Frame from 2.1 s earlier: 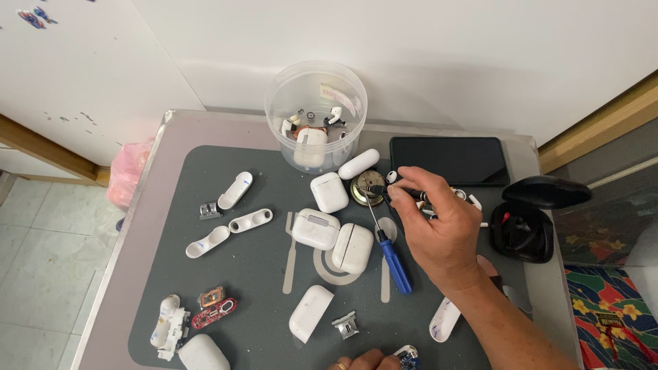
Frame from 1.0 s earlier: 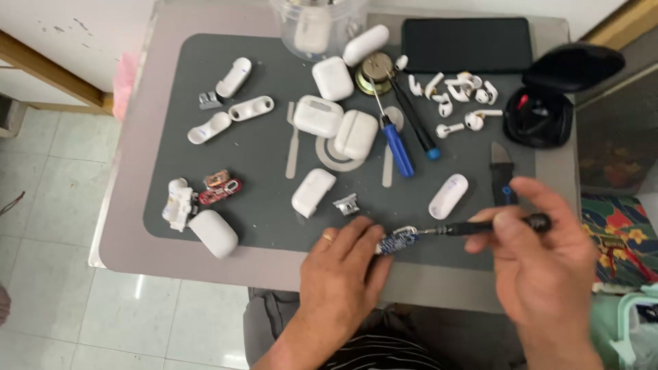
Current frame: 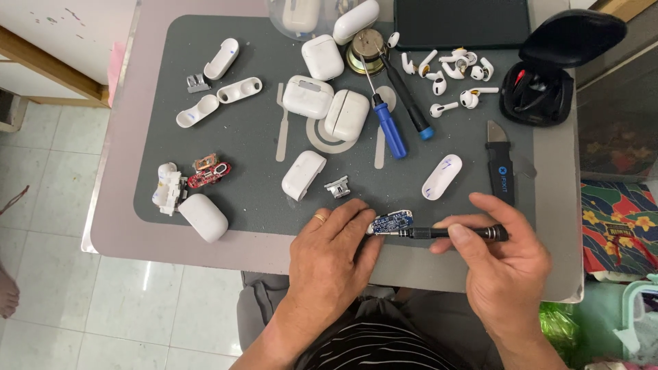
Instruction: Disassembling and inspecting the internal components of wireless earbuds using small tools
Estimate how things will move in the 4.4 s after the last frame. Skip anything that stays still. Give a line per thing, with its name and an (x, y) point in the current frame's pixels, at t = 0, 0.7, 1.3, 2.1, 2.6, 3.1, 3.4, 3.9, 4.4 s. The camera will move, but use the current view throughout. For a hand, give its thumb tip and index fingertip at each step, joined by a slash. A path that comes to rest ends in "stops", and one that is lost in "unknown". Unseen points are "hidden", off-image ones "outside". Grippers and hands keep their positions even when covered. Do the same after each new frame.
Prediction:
black precision screwdriver: (442, 233) (441, 235) (444, 236) (401, 242) hidden hidden hidden hidden hidden
blue circuit board in white holder: (390, 222) (390, 223) (391, 222) (388, 222) (383, 224) (377, 227) (377, 232) (392, 215) hidden
left hand: (379, 229)/(374, 212) (385, 236)/(375, 213) (384, 234)/(379, 217) (380, 234)/(374, 216) (373, 232)/(364, 245) (377, 230)/(375, 209) (369, 230)/(371, 218) (373, 231)/(371, 225) (369, 231)/(373, 225)
right hand: (457, 229)/(471, 197) (455, 231)/(469, 201) (461, 230)/(474, 202) (420, 250)/(407, 226) (389, 253)/(344, 223) (376, 234)/(358, 203) (375, 239)/(365, 215) (369, 245)/(357, 223) (383, 231)/(359, 220)

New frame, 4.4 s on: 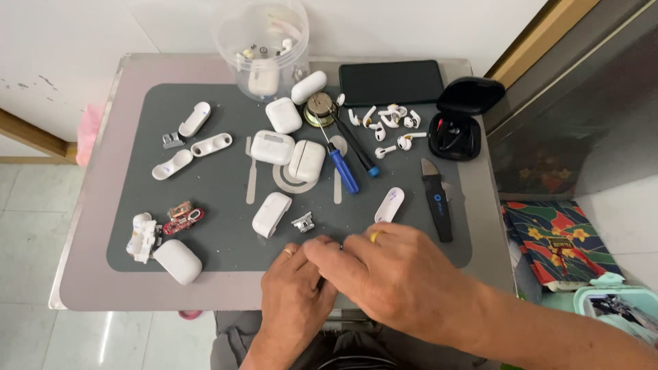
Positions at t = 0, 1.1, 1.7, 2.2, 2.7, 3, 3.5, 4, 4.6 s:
black precision screwdriver: hidden hidden hidden hidden (456, 221) (430, 221) (417, 205) stops
blue circuit board in white holder: hidden (344, 255) (344, 252) (356, 243) (349, 243) stops
white lid shell with purple pen marks: (389, 207) (389, 207) (389, 207) (389, 207) (389, 207) (389, 207) (389, 207) (389, 207) (376, 201)
left hand: (333, 259)/(335, 253) (331, 259)/(332, 240) (336, 257)/(333, 242) (345, 251)/(342, 235) (336, 250)/(335, 231) (339, 252)/(336, 234) (301, 249)/(294, 229) (303, 230)/(298, 211) (301, 235)/(296, 234)
right hand: (337, 252)/(317, 245) (333, 270)/(313, 234) (336, 267)/(324, 250) unknown

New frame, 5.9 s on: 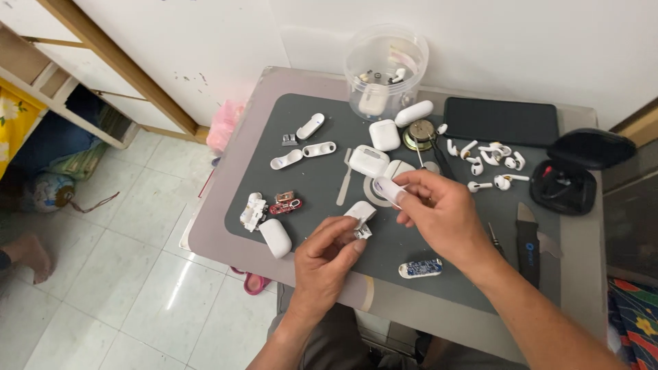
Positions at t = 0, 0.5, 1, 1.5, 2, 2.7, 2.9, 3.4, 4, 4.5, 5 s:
white lid shell with purple pen marks: (392, 192) (398, 197) (403, 202) (406, 192) (406, 188) (399, 197) (403, 196) (409, 197) (405, 195) (402, 194) (403, 201)
small silver metal hinge: (362, 231) (360, 232) (359, 229) (401, 193) (398, 190) (393, 197) (397, 197) (405, 200) (398, 191) (399, 195) (400, 204)
left hand: (362, 243)/(358, 222) (356, 235)/(356, 225) (354, 230)/(355, 223) (400, 196)/(400, 195) (399, 195)/(391, 194) (394, 202)/(391, 209) (397, 201)/(393, 217) (405, 205)/(406, 208) (393, 195)/(403, 197) (404, 199)/(411, 190) (405, 205)/(411, 200)
right hand: (400, 197)/(392, 185) (406, 207)/(391, 182) (401, 208)/(393, 207) (408, 207)/(395, 185) (405, 208)/(397, 181) (405, 213)/(396, 183) (410, 213)/(397, 184) (413, 215)/(396, 192) (412, 204)/(396, 186) (410, 209)/(396, 192) (412, 216)/(402, 197)

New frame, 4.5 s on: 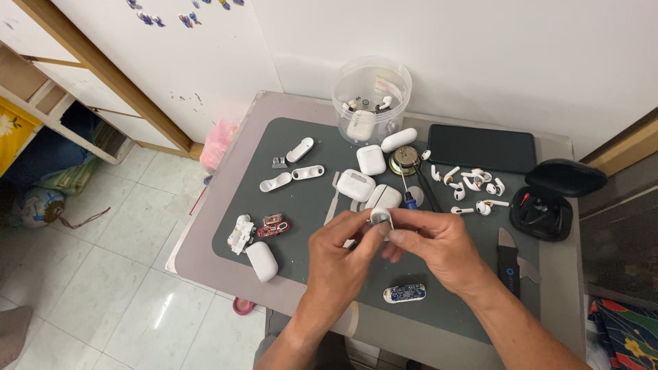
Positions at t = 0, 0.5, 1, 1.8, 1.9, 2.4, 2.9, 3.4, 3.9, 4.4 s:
white lid shell with purple pen marks: (381, 221) (382, 228) (379, 224) (396, 223) (403, 215) (405, 204) (405, 202) (433, 187) (428, 189) (425, 189)
small silver metal hinge: (380, 221) (381, 230) (371, 222) (394, 219) (403, 213) (406, 201) (405, 200) (433, 186) (428, 187) (425, 188)
left hand: (383, 227)/(389, 218) (382, 233)/(388, 228) (376, 230)/(378, 242) (370, 244)/(379, 242) (350, 244)/(356, 241) (296, 155)/(288, 158) (304, 159)/(305, 144) (305, 181)/(312, 169) (311, 163)/(319, 157) (296, 160)/(308, 157)
right hand: (390, 234)/(377, 218) (393, 242)/(383, 222) (387, 243)/(382, 219) (404, 230)/(388, 217) (413, 219)/(394, 212) (416, 206)/(397, 201) (416, 206)/(401, 194) (446, 192)/(431, 177) (441, 193)/(426, 178) (437, 193)/(423, 178)

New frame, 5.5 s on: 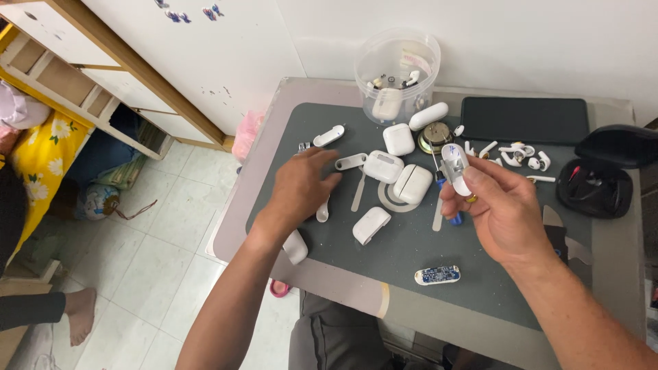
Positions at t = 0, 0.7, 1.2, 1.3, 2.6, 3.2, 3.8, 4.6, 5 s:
white lid shell with purple pen marks: (458, 170) (452, 171) (448, 174) (446, 175) (442, 181) (442, 184) (439, 186) stops
small silver metal hinge: (458, 168) (453, 170) (450, 172) (448, 173) (443, 178) (444, 181) (440, 185) (443, 184) (436, 182)
white case insert with two holes: (352, 161) (365, 163) (383, 181) (385, 185) (399, 214) (398, 217) (400, 219) (425, 220) (431, 222)
left hand: (335, 174)/(338, 158) (356, 174)/(356, 146) (380, 194)/(391, 161) (384, 197)/(398, 162) (379, 209)/(386, 213) (377, 213)/(384, 219) (392, 224)/(402, 228) (409, 236)/(416, 230) (397, 235)/(408, 230)
right hand: (469, 174)/(452, 162) (465, 175)/(450, 160) (463, 178)/(443, 161) (460, 179)/(441, 163) (455, 184)/(434, 170) (456, 188)/(432, 175) (453, 193)/(427, 181) (456, 194)/(428, 183) (452, 191)/(430, 180)

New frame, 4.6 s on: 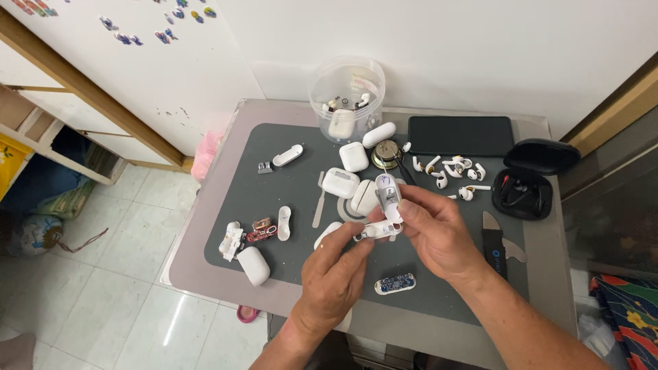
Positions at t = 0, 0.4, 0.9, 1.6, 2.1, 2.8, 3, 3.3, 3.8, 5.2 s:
white lid shell with purple pen marks: (389, 198) (387, 197) (452, 152) (470, 148) (469, 152) (467, 157) (445, 168) (419, 178) (412, 182) (402, 189)
small silver metal hinge: (390, 196) (387, 195) (451, 152) (471, 148) (469, 152) (467, 157) (445, 169) (420, 177) (412, 180) hidden
white case insert with two holes: (378, 231) (384, 233) (283, 186) stops
white angular internal frame: (232, 243) (232, 243) (232, 243) (232, 243) (227, 239) (231, 200) stops
white rounded liner with glue stains: (227, 235) (227, 235) (227, 235) (227, 235) (225, 235) (234, 227) (234, 232) (223, 234) (350, 192) (404, 184)
left hand: (363, 247)/(368, 241) (351, 247)/(360, 241) (263, 183)/(269, 171) (196, 253)/(200, 242) (231, 257)/(234, 248) (229, 211)/(226, 199) (235, 244)/(229, 223) (215, 249)/(217, 241) (355, 210)/(339, 174) (403, 202)/(397, 165)
right hand: (401, 205)/(377, 196) (400, 202)/(381, 193) (464, 158)/(447, 180) (480, 160)/(463, 147) (509, 175)/(489, 165) (477, 164)/(455, 156) (459, 174)/(437, 173) (433, 184)/(413, 174) (424, 189)/(404, 178) (411, 195)/(395, 190)

